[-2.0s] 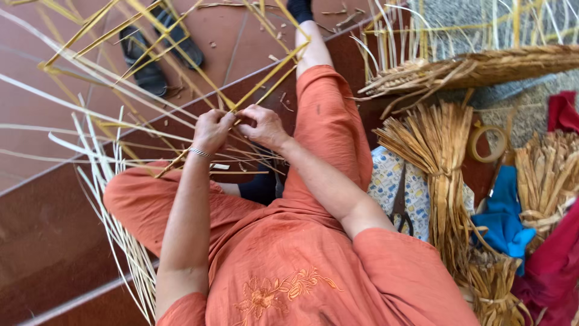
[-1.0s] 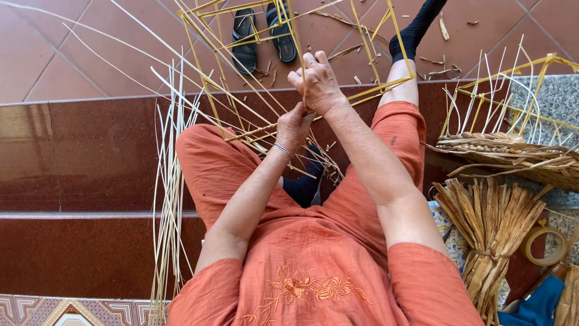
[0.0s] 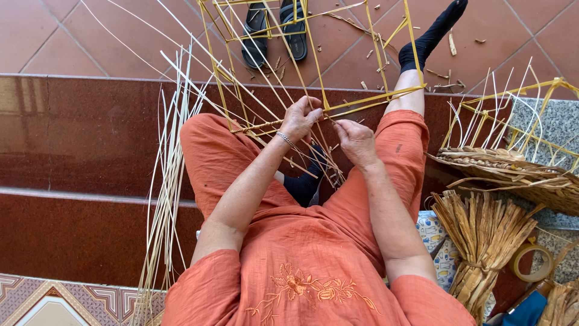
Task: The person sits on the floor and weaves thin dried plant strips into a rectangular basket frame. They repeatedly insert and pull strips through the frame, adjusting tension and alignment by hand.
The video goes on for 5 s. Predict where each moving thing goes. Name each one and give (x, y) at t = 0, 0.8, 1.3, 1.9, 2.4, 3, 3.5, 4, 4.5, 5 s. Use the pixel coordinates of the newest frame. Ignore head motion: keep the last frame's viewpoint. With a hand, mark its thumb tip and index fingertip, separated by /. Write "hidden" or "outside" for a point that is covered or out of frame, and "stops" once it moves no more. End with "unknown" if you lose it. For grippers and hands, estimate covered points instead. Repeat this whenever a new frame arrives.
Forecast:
yellow wire basket frame: (312, 54) (302, 80) (305, 79) (310, 81) (302, 81) (307, 87) (304, 82) (303, 96) (297, 98) (296, 104)
bundle of thin white strips: (168, 190) (168, 190) (168, 190) (168, 190) (152, 210) (3, 317) (182, 243) (178, 235) stops
left hand: (321, 111)/(319, 104) (316, 139)/(321, 125) (326, 139)/(326, 131) (36, 305)/(28, 307) (154, 205)/(146, 212) outside/(11, 285) (181, 239)/(180, 237) (177, 235)/(174, 236) (308, 159)/(311, 145) (296, 157)/(305, 146)
right hand: (335, 125)/(335, 121) (331, 124)/(338, 119) (330, 139)/(331, 134) (330, 136)/(332, 133) (325, 142)/(327, 141) (329, 149)/(330, 148) (326, 149)/(327, 148) (331, 162)/(331, 158) (327, 144)/(329, 143) (313, 161)/(318, 160)

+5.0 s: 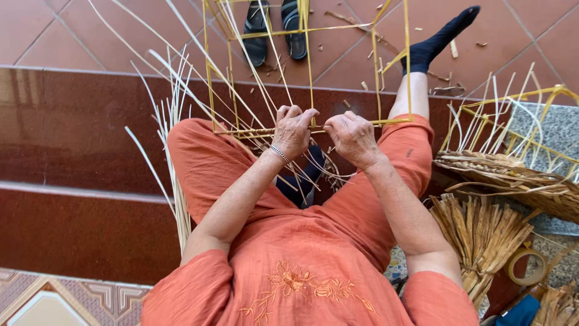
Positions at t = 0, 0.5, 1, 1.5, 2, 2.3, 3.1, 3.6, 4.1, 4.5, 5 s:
yellow wire basket frame: (309, 63) (309, 73) (308, 74) (309, 73) (305, 74) (309, 77) (303, 72) (316, 73) (306, 80) stops
single thin white strip: hidden hidden hidden hidden hidden hidden (135, 176) (13, 194) (67, 204) (265, 114) (311, 105)
left hand: (306, 126)/(316, 113) (313, 140)/(317, 132) (314, 142)/(317, 135) (314, 146)/(321, 136) (314, 140)/(316, 135) (240, 149)/(239, 138) (150, 189)/(149, 191) (4, 192)/(6, 191) outside (229, 81)/(230, 74) (304, 87)/(305, 84)
right hand: (326, 125)/(330, 125) (326, 116)/(335, 113) (316, 156)/(320, 147) (327, 129)/(333, 127) (322, 146)/(320, 139) (322, 144)/(319, 145) (319, 139)/(322, 139) (323, 142)/(325, 141) (321, 152)/(322, 151) (320, 157)/(322, 155) (317, 158)/(317, 157)

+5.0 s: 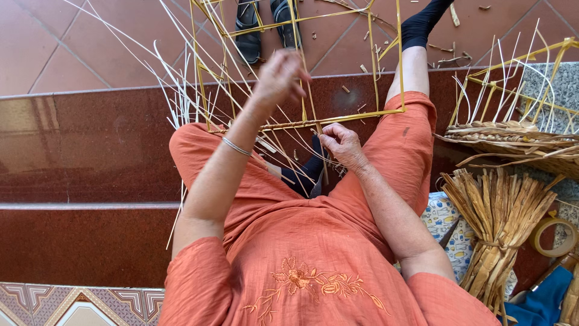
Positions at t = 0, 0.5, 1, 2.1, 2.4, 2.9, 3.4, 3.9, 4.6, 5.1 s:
yellow wire basket frame: (300, 56) (297, 58) (299, 59) (293, 45) (288, 50) (304, 58) (309, 56) (295, 40) (294, 57) (296, 54)
single thin white strip: (307, 77) (328, 77) (310, 77) (305, 68) (286, 72) (274, 67) (277, 68) (283, 68) (308, 80) (313, 75)
left hand: (296, 57)/(298, 55) (329, 102)/(326, 101) (318, 110)/(318, 112) (314, 120)/(315, 119) (308, 126)/(306, 122) (299, 121)/(297, 114) (294, 123)/(297, 109) (308, 127)/(309, 113) (318, 120)/(317, 102) (321, 118)/(323, 108)
right hand: (320, 136)/(320, 135) (319, 137)/(320, 134) (325, 139)/(327, 133) (316, 133)/(318, 131) (303, 137)/(310, 130) (284, 132)/(292, 133) (296, 120)/(307, 122) (317, 102)/(326, 100) (325, 123)/(332, 122) (330, 94)/(341, 91)

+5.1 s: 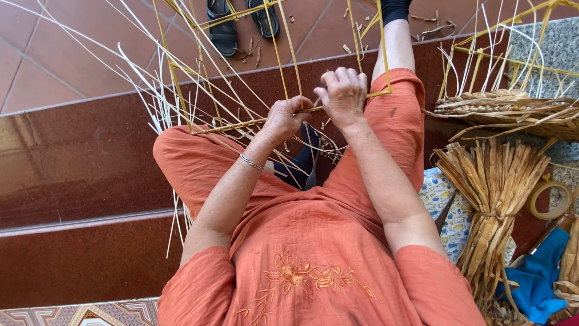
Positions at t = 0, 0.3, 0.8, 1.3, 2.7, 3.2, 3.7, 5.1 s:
yellow wire basket frame: (276, 53) (277, 49) (274, 48) (277, 41) (284, 36) (293, 89) (288, 70) (281, 53)
single thin white strip: (297, 72) (303, 68) (290, 68) (293, 63) (301, 59) (305, 93) hidden hidden
single thin white strip: hidden hidden hidden hidden (6, 199) (270, 99) (309, 82) (305, 69)
left hand: (310, 115)/(311, 105) (308, 112)/(311, 111) (296, 116)/(303, 94) (251, 102)/(247, 85) (30, 236)/(25, 240) (225, 109)/(228, 111) (300, 65)/(297, 65) (317, 93)/(313, 92)
right hand: (317, 89)/(327, 85) (317, 121)/(323, 114) (321, 121)/(325, 118) (323, 115)/(325, 113) (325, 110)/(327, 106) (328, 124)/(333, 122) (323, 123)/(326, 119) (327, 93)/(336, 95)

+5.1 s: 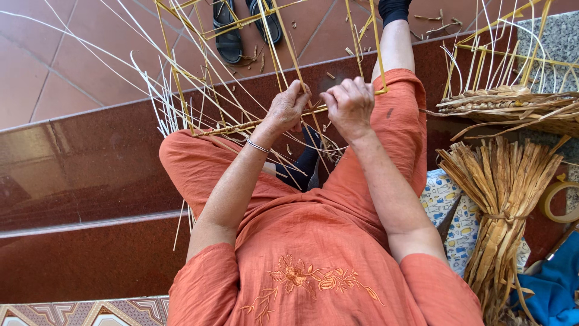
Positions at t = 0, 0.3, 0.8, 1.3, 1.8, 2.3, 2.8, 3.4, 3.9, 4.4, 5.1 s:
yellow wire basket frame: (271, 56) (270, 56) (275, 67) (275, 60) (272, 58) (269, 56) (266, 45) (273, 45) stops
single thin white strip: (297, 71) (293, 69) (298, 80) (303, 75) (292, 74) (297, 74) (272, 73) stops
tied bundle of dried brown stalks: (503, 217) (503, 217) (503, 217) (503, 217) (503, 217) (503, 217) (503, 217) (497, 244) (499, 239) (496, 235) (494, 226)
left hand: (310, 95)/(307, 93) (313, 106)/(308, 98) (313, 110)/(315, 107) (312, 112)/(314, 114) (314, 110)/(313, 108) (314, 114)/(313, 101) (295, 115)/(294, 111) stops
right hand: (320, 94)/(329, 96) (310, 89)/(319, 87) (317, 126)/(316, 122) (317, 125)/(318, 121) (315, 122)/(317, 121) (316, 105)/(324, 106) (352, 150)/(355, 150) (491, 199)/(496, 196) (482, 193)/(491, 193) (493, 192)/(495, 192) (485, 171)/(490, 168)

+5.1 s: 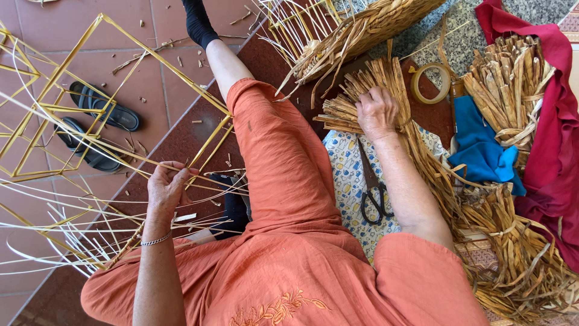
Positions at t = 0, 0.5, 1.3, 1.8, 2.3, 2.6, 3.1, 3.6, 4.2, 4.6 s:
yellow wire basket frame: (109, 131) (108, 135) (104, 142) (105, 142) (102, 151) (105, 149) (126, 163) (121, 150) (118, 150) (115, 150)
single thin white strip: (134, 156) (134, 152) (133, 150) (127, 147) (125, 148) (127, 150) (158, 152) (154, 147) (146, 144) (145, 145)
tied bundle of dried brown stalks: (400, 129) (390, 130) (376, 119) (388, 116) stops
single dried brown stalk: hidden hidden (353, 67) (381, 81) (525, 136) (454, 217) (305, 194) (252, 173) (307, 180) (301, 182)
left hand: (185, 170)/(182, 166) (190, 167)/(185, 163) (191, 165)/(186, 161) (189, 163)/(185, 160) (186, 166)/(183, 161) (198, 166)/(189, 164) (199, 165)/(193, 161) (196, 162)/(195, 161) (192, 161)/(189, 162) (189, 162)/(187, 161)
right hand: (358, 95)/(359, 91) (356, 98)/(358, 94) (350, 76)/(348, 71) (389, 72)/(388, 73) outside (526, 313)/(509, 305) (361, 194)/(350, 193) (254, 169)/(257, 166) (216, 185)/(220, 187) (197, 177)/(199, 180)

